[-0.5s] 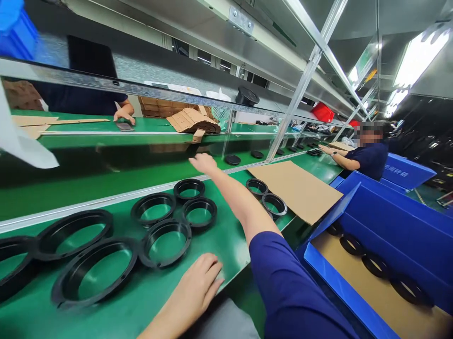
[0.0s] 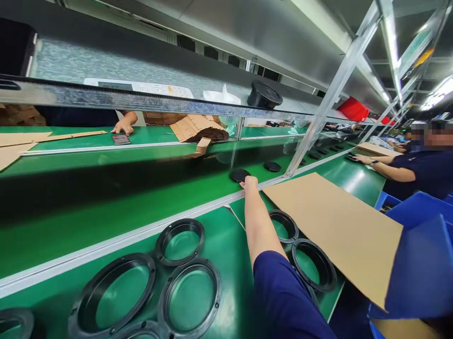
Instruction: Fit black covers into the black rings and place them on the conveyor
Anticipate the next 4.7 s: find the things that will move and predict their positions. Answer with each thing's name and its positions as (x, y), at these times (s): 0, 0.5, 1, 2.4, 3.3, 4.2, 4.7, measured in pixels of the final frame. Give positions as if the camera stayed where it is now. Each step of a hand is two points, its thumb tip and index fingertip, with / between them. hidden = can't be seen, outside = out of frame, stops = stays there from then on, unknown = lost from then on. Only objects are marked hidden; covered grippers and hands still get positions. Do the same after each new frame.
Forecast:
black louvered cover: (239, 175) (192, 169) hidden hidden hidden hidden hidden
right hand: (243, 172)/(244, 175) (199, 173)/(203, 176) unknown

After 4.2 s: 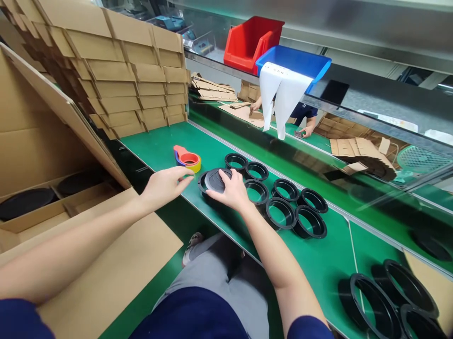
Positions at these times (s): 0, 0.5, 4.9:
black louvered cover: (217, 180) (208, 177) hidden
left hand: (192, 179)/(194, 177) (201, 163)/(204, 156) unknown
right hand: (207, 196)/(220, 172) (199, 197)/(208, 183) unknown

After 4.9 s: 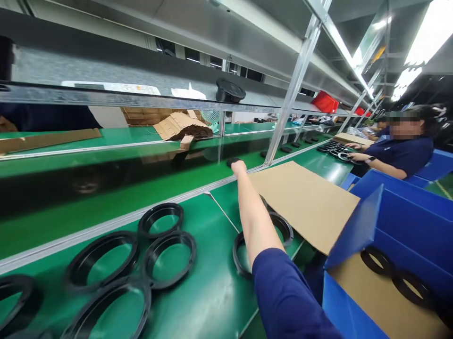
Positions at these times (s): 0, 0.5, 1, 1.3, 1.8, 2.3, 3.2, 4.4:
black louvered cover: hidden hidden (82, 206) hidden outside outside outside outside

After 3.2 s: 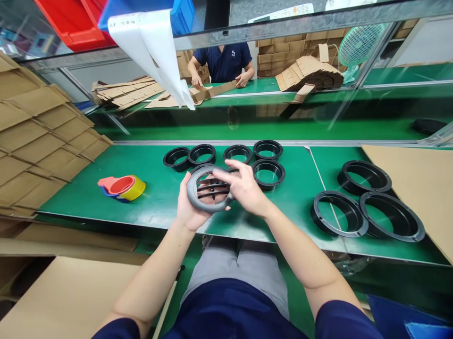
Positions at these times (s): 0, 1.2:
black louvered cover: (210, 188) (184, 199)
left hand: (192, 173)/(216, 173) (159, 210)/(161, 202)
right hand: (230, 187)/(214, 175) (184, 220)/(184, 186)

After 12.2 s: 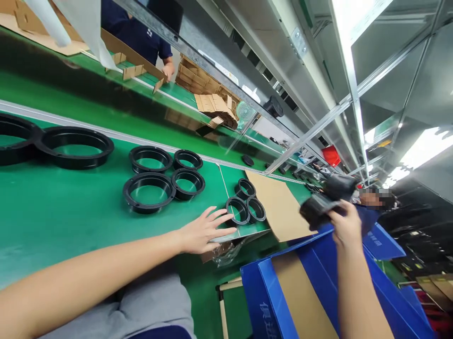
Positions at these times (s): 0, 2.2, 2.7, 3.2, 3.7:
bunch of black rings: (327, 201) (212, 179) stops
black louvered cover: hidden (240, 155) (223, 134) (87, 130) (119, 176)
right hand: (313, 199)/(318, 192) (241, 151)/(241, 154) (234, 137)/(235, 141) (107, 178)/(97, 169) (148, 170)/(131, 166)

